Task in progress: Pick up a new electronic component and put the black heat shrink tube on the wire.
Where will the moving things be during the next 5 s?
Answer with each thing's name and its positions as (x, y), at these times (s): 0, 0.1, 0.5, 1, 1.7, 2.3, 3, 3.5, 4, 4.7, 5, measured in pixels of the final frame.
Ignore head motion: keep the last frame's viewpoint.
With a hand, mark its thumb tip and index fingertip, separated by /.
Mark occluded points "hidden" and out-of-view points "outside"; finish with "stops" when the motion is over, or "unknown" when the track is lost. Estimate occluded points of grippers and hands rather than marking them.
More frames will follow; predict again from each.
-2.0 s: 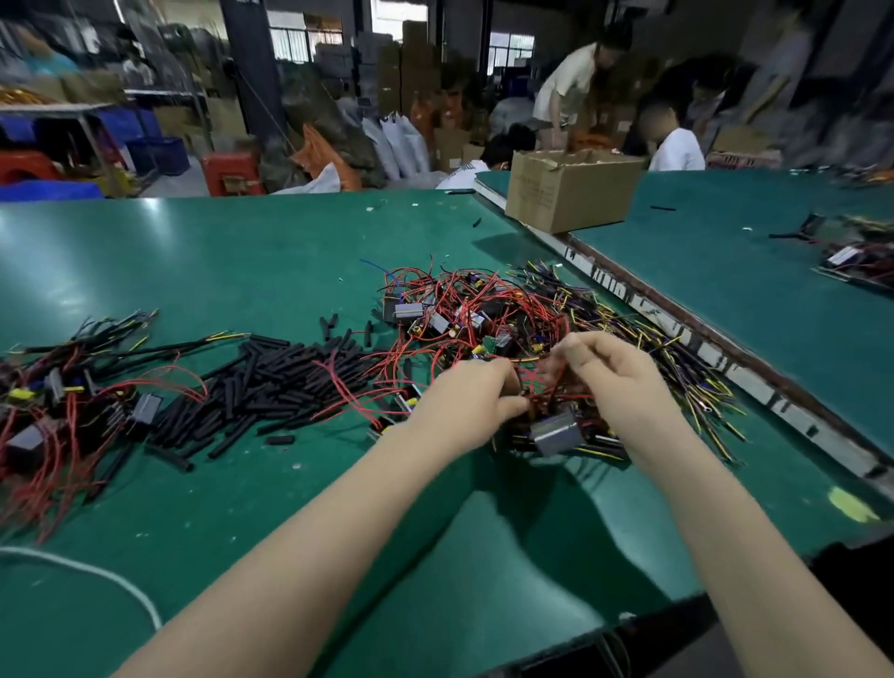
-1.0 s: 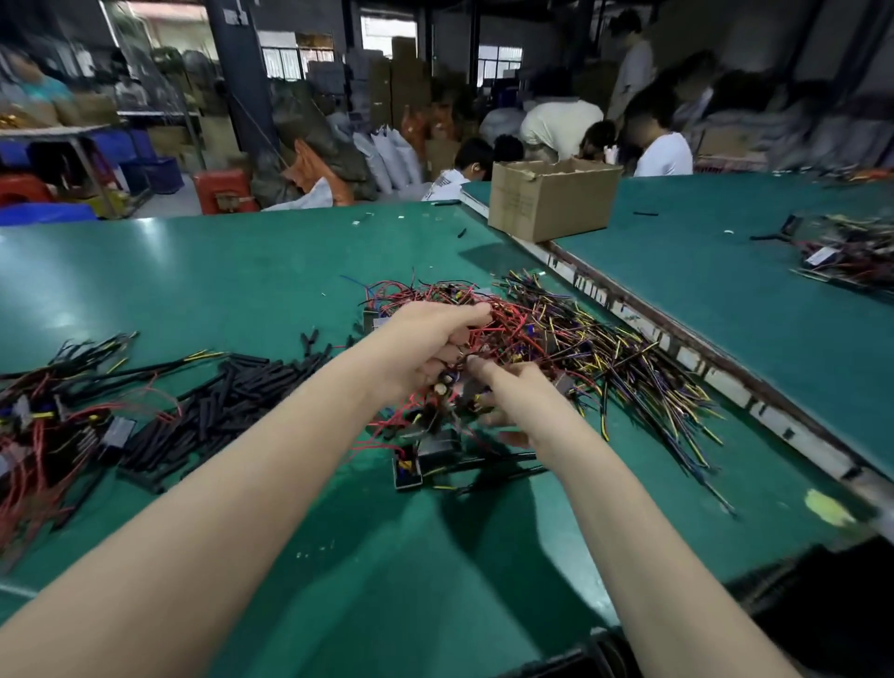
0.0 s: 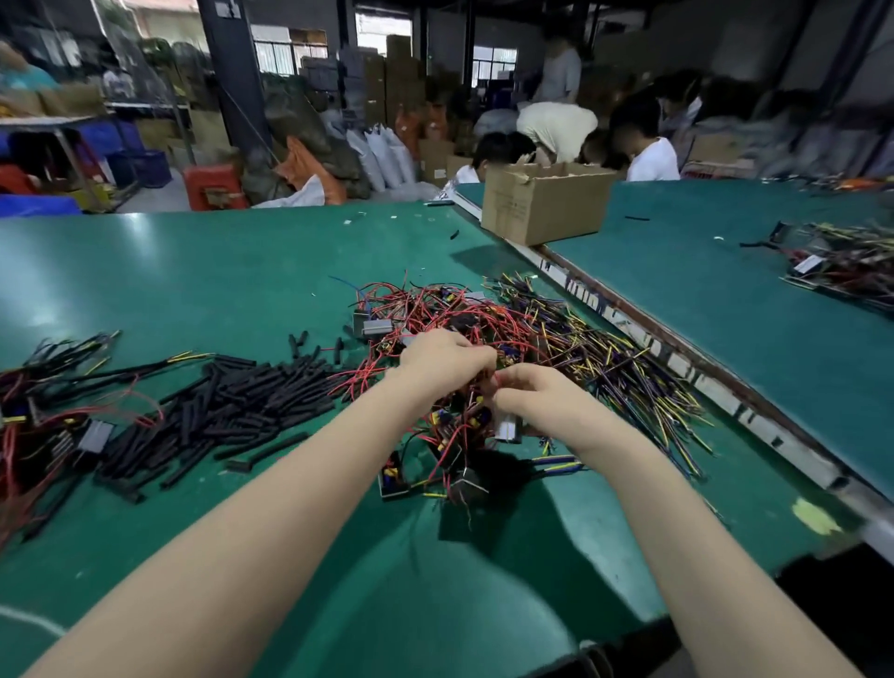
small grey driver module with red and black wires: hidden hidden (487, 346) (483, 286) (455, 303) (428, 319) (324, 280) (272, 323) (224, 403) (264, 517) (259, 521)
small grey driver module with red and black wires: (393, 479) (393, 479) (393, 479) (393, 479) (393, 479) (393, 479) (393, 479) (393, 479) (393, 479) (321, 472) (283, 473)
tangled bunch of red-wired modules: (450, 361) (450, 363) (478, 366) (458, 365) (429, 372) (462, 360) (435, 345) (429, 340) (403, 358) stops
left hand: (498, 358)/(480, 375) (487, 345)/(472, 363) (452, 228)/(475, 238) (485, 203)/(510, 212) (418, 228)/(430, 224) (381, 157)/(417, 146) (280, 215)/(299, 239) (147, 239)/(204, 246) (134, 316)/(185, 315) (297, 405)/(332, 396) (301, 390)/(340, 404)
right hand: (491, 404)/(481, 393) (489, 399)/(485, 383) (552, 369)/(548, 360) (499, 297)/(500, 320) (455, 342)/(457, 338) (520, 267)/(521, 278) (432, 373)/(435, 337) (444, 353)/(449, 328) (298, 530)/(257, 482) (363, 382)/(363, 344) (338, 353)/(336, 352)

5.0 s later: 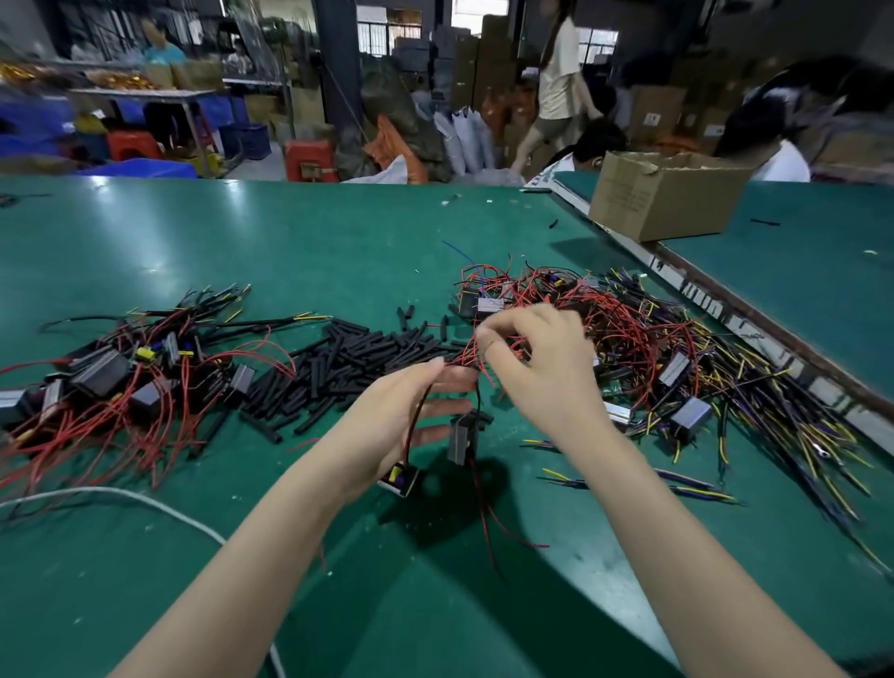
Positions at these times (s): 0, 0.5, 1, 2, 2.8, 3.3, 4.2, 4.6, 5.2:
small grey driver module with red and black wires: (400, 479) (380, 502) (445, 486) (455, 474) (449, 493) (449, 497) (437, 504) (445, 508) (451, 508)
small grey driver module with red and black wires: (461, 439) (480, 442) (487, 428) hidden hidden hidden hidden hidden hidden
left hand: (443, 361)/(482, 381) (457, 395)/(455, 409) (427, 378)/(434, 387) (428, 374)/(432, 387) (445, 393)/(450, 404) (435, 390)/(445, 397) (435, 392)/(437, 404) (453, 404)/(455, 405) (476, 406)/(484, 410)
right hand: (481, 330)/(478, 328) (471, 399)/(467, 402) (523, 367)/(506, 378) (451, 391)/(433, 389) (455, 394)/(454, 398) (450, 395)/(447, 384) (465, 428)/(473, 433) (461, 396)/(462, 404) (475, 382)/(460, 378)

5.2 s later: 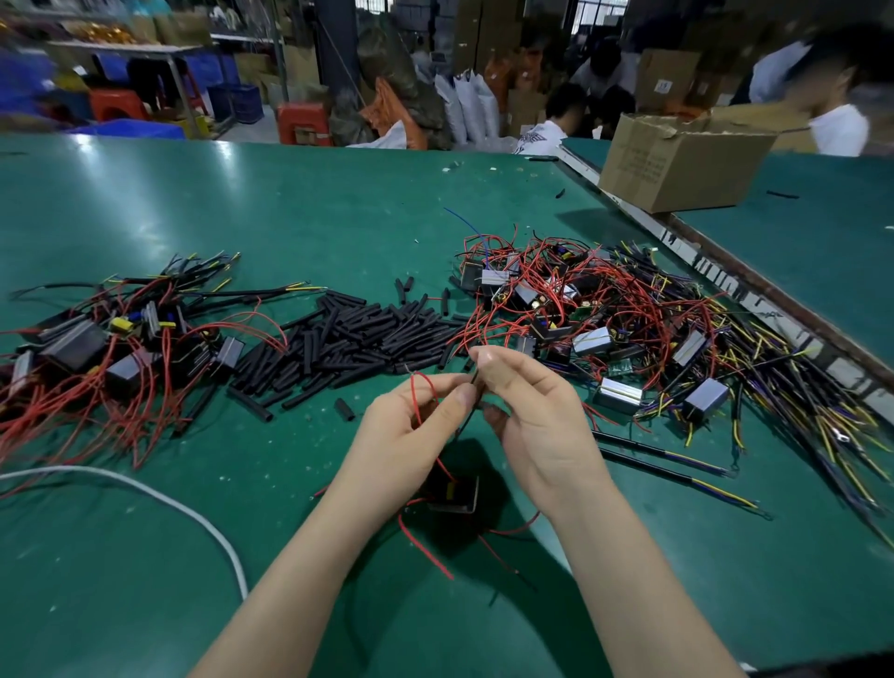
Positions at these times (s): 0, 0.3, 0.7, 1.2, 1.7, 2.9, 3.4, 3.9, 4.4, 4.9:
small grey driver module with red and black wires: (454, 493) (451, 484) (448, 494) (453, 501) (451, 497) (422, 499) (422, 500) (423, 494) (398, 508) (405, 532)
small grey driver module with red and black wires: hidden hidden (422, 485) (426, 490) (424, 486) (399, 488) (400, 490) (400, 486) (429, 528) (433, 559)
left hand: (482, 386)/(490, 389) (465, 379)/(487, 400) (451, 379)/(477, 409) (461, 386)/(483, 409) (450, 382)/(484, 396) (434, 383)/(456, 407) (431, 381)/(446, 405) (434, 381)/(455, 406) (453, 404)/(475, 426) (485, 413)/(485, 453)
right hand: (481, 359)/(466, 355) (478, 356)/(470, 358) (480, 352)/(447, 362) (480, 352)/(471, 356) (506, 344)/(476, 343) (476, 375)/(464, 382) (475, 369)/(461, 368) (488, 378)/(479, 379) (495, 359)/(487, 351) (472, 388)/(459, 396)

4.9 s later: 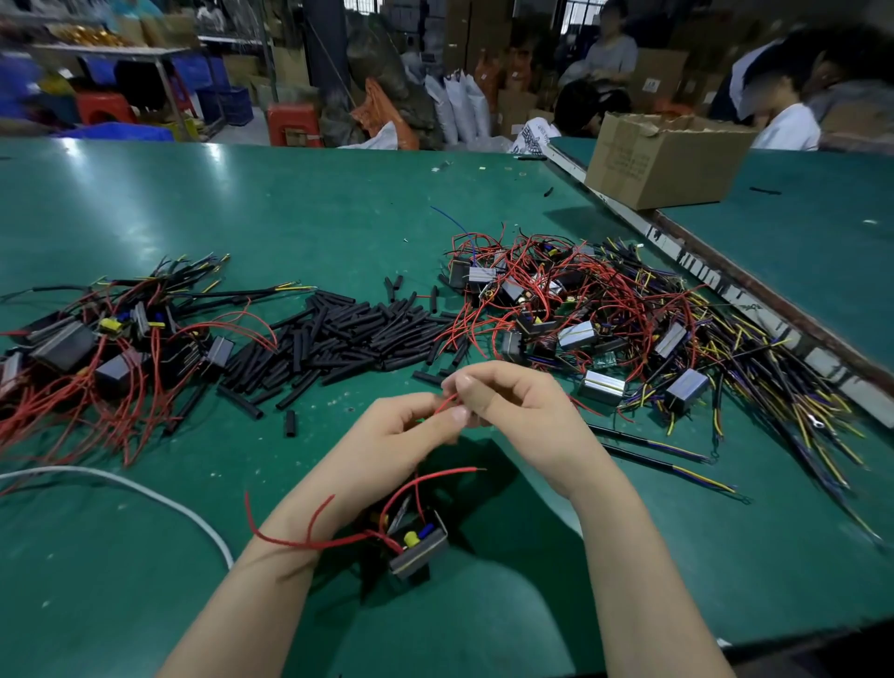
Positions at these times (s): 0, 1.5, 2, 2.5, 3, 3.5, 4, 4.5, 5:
small grey driver module with red and black wires: (390, 523) hidden (387, 498) (387, 491) (390, 498) (387, 501) (369, 485) (397, 498) (393, 501)
small grey driver module with red and black wires: (418, 548) (425, 532) (435, 515) (435, 501) (437, 509) (434, 506) (412, 474) (442, 499) (443, 512)
black cable with yellow and blue leads: (654, 464) (654, 464) (654, 464) (676, 467) (489, 392) (490, 403) (516, 410) (485, 375) (481, 390)
left hand: (468, 406)/(468, 444) (455, 407)/(453, 429) (440, 388)/(448, 394) (427, 375)/(439, 378) (447, 387)/(457, 389) (442, 386)/(441, 400) (408, 365)/(415, 372) (427, 378)/(428, 373) (432, 386)/(444, 394)
right hand: (455, 382)/(442, 389) (449, 376)/(457, 402) (534, 364)/(531, 359) (561, 415)/(556, 409) (467, 393)/(475, 374) (459, 387)/(441, 382) (479, 394)/(471, 400) (440, 367)/(429, 363) (439, 380)/(428, 378)

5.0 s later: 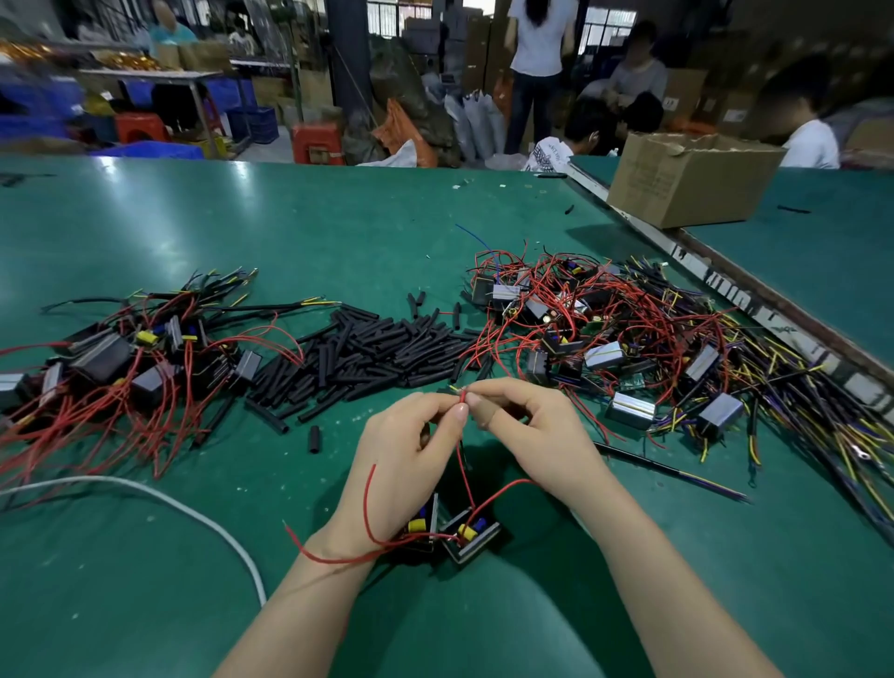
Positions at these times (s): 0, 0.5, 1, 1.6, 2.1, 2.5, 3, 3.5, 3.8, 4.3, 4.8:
small grey driver module with red and black wires: (420, 523) (422, 535) (425, 542) (422, 539) (419, 537) (418, 549) (406, 538) (409, 536) (413, 538) (416, 537) (395, 541)
small grey driver module with red and black wires: (471, 535) (472, 548) (471, 553) (470, 550) (469, 548) (460, 551) (448, 556) (451, 550) (454, 552) (461, 543) (442, 554)
black cable with yellow and blue leads: (511, 411) (515, 423) (514, 416) (511, 413) (518, 417) (519, 413) (519, 417) (514, 430) (517, 439) (514, 409) (519, 429)
right hand: (467, 399)/(457, 397) (467, 403)/(456, 398) (483, 404)/(469, 381) (470, 413)/(483, 396) (473, 414)/(469, 402) (476, 406)/(471, 400) (478, 412)/(482, 399) (487, 397)/(472, 409) (489, 395)/(473, 425) (488, 393)/(459, 399) (486, 417)/(492, 372)

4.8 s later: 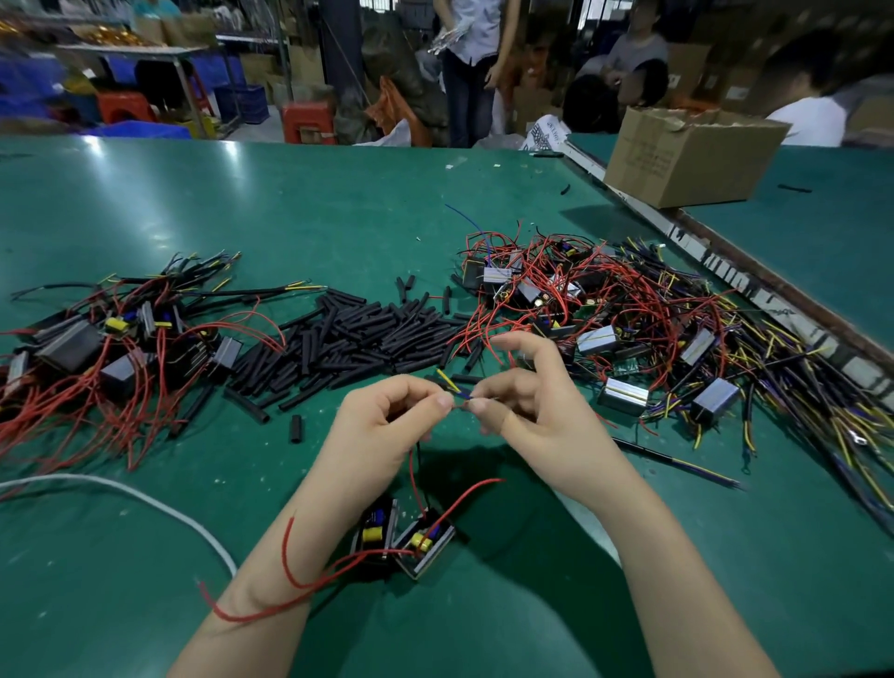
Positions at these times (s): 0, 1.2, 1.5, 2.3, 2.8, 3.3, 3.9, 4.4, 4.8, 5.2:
small grey driver module with red and black wires: (374, 531) (409, 516) (408, 517) (404, 519) (404, 516) (405, 518) (405, 529) (397, 536) (409, 541) (406, 541)
small grey driver module with red and black wires: (423, 544) (453, 523) (454, 524) (450, 530) (449, 527) (450, 525) (453, 535) (446, 540) (441, 525) (438, 535)
left hand: (447, 397)/(451, 408) (457, 397)/(462, 394) (455, 389)/(461, 391) (460, 395)/(473, 395) (460, 400)/(469, 397) (458, 399)/(468, 397) (462, 391)/(473, 388) (440, 386)/(448, 391) (436, 396)/(446, 397) (449, 401)/(456, 403)
right hand: (471, 402)/(476, 355) (475, 381)/(488, 369) (475, 387)/(473, 367) (470, 392)/(457, 358) (466, 394)/(455, 380) (466, 397)/(465, 392) (457, 405)/(466, 363) (459, 396)/(457, 359) (473, 391)/(472, 371) (474, 387)/(473, 374)

